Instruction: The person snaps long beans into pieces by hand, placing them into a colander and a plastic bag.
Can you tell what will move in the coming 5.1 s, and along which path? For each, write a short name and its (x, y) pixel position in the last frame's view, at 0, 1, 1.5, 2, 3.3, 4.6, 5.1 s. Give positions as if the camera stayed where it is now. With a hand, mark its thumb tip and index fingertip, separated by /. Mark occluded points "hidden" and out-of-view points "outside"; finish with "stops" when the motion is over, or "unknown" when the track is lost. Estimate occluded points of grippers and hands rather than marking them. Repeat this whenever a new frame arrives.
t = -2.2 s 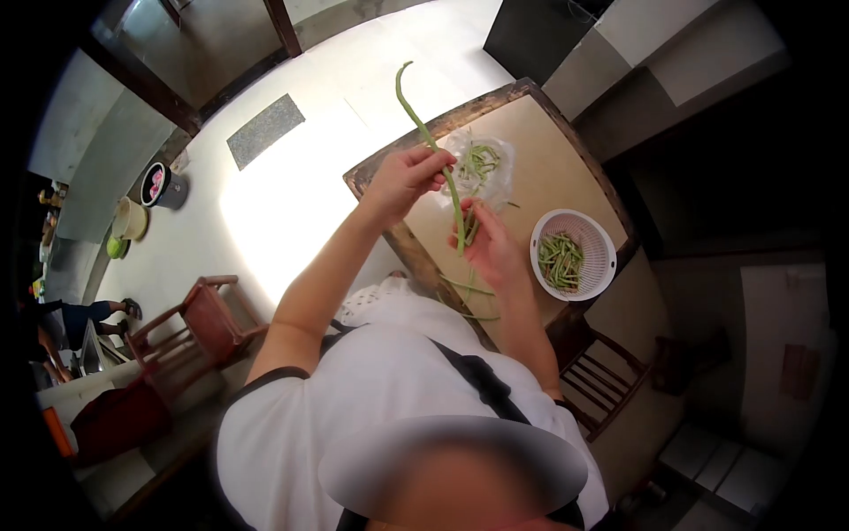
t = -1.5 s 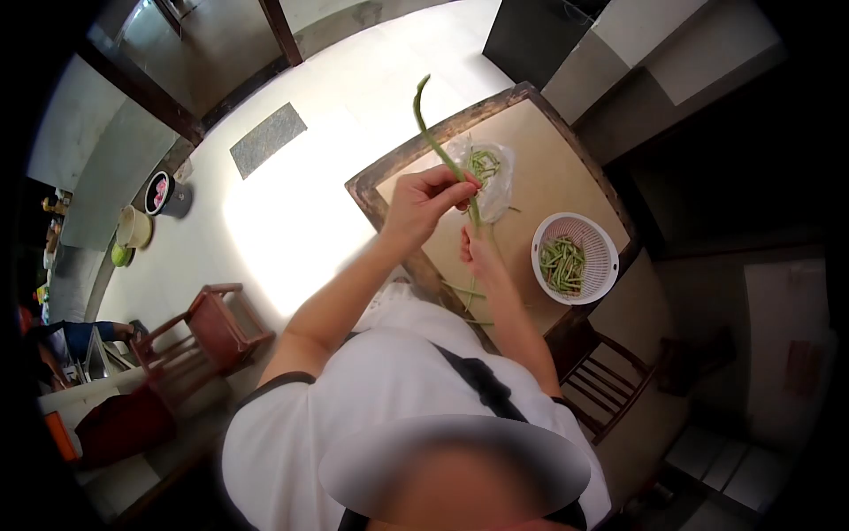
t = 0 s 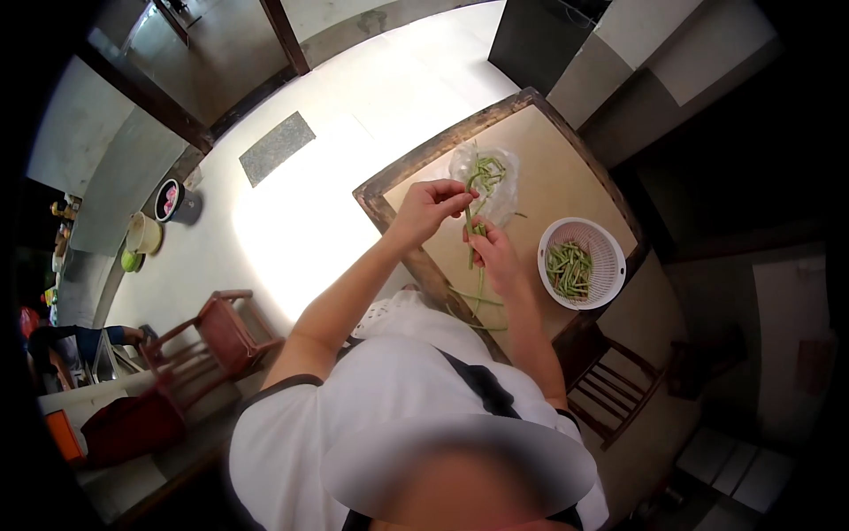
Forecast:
long green bean: (470, 215) (495, 260) hidden hidden hidden hidden hidden
long green bean: (478, 299) (478, 299) (478, 299) (488, 309) (433, 230) (469, 216) (464, 222)
left hand: (468, 199)/(474, 196) (485, 245)/(490, 247) (492, 184)/(486, 180) (407, 245)/(410, 247) (410, 207)/(421, 208) (468, 229)/(473, 227) (460, 223)/(464, 221)
right hand: (470, 234)/(467, 236) (499, 261)/(495, 265) (589, 275)/(588, 277) (487, 301)/(487, 296) (478, 216)/(479, 211) (474, 237)/(470, 242) (465, 241)/(461, 249)

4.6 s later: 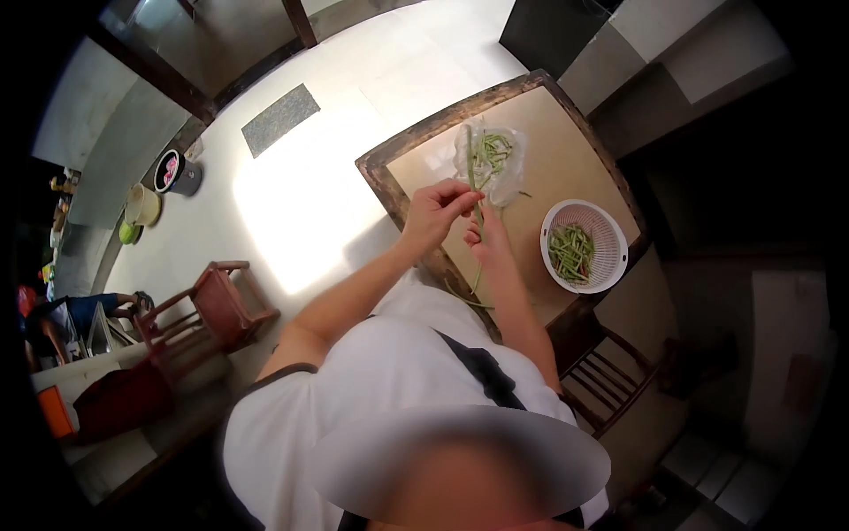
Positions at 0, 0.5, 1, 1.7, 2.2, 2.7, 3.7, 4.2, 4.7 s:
long green bean: (474, 190) (469, 195) (470, 213) (500, 250) hidden hidden hidden hidden hidden
long green bean: (515, 248) (515, 248) (515, 248) (515, 248) (515, 248) (510, 245) (433, 177) (434, 211) (440, 274)
left hand: (474, 196)/(479, 195) (466, 190)/(470, 189) (461, 201)/(466, 199) (480, 245)/(470, 240) (464, 238)/(461, 237) (460, 239)/(456, 239) (428, 172)/(438, 169) (417, 173)/(426, 174) (436, 275)/(441, 282)
right hand: (478, 209)/(474, 214) (469, 211)/(465, 219) (481, 201)/(473, 202) (488, 232)/(481, 231) (600, 253)/(615, 253) (516, 280)/(524, 274) (476, 260)/(470, 261) (480, 255)/(472, 258) (486, 240)/(479, 235)

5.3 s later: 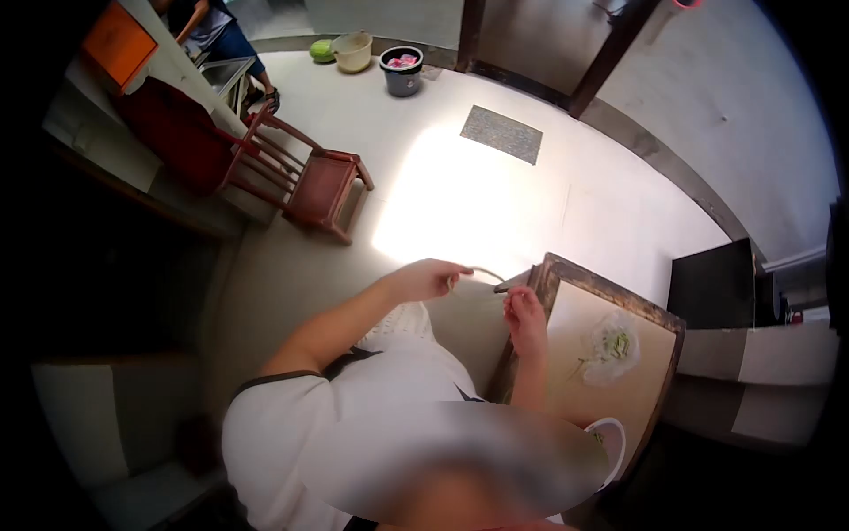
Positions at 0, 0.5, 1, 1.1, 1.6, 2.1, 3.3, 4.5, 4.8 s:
long green bean: (478, 269) (361, 118) (354, 62) (358, 46) (334, 24) (318, 11) hidden outside outside
left hand: (459, 267)/(466, 275) (356, 124)/(365, 123) (359, 74)/(365, 81) (357, 60)/(364, 66) (349, 27)/(350, 33) (303, 15)/(309, 11) (321, 0)/(328, 5) outside/(314, 3) (310, 19)/(311, 24)
right hand: (513, 296)/(507, 291) (413, 110)/(404, 112) (372, 57)/(367, 61) (378, 42)/(373, 40) (351, 33)/(352, 33) (326, 2)/(322, 6) (325, 1)/(320, 3) outside (340, 8)/(340, 9)

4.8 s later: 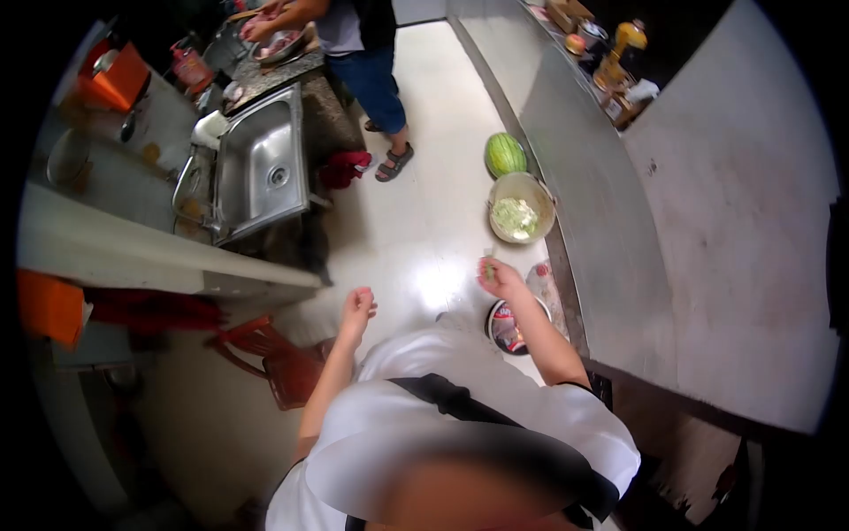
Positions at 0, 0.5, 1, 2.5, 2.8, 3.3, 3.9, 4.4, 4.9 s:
left hand: (370, 292)/(372, 291) (371, 359)/(372, 363) (369, 291)/(369, 307) (427, 227)/(450, 252) (445, 313)/(460, 323) outside outside outside outside
right hand: (485, 257)/(484, 258) (519, 225)/(520, 228) (485, 258)/(483, 260) (436, 152)/(436, 155) (401, 198)/(401, 199) (365, 305)/(365, 303) (291, 434)/(292, 431) (278, 502)/(280, 503) outside

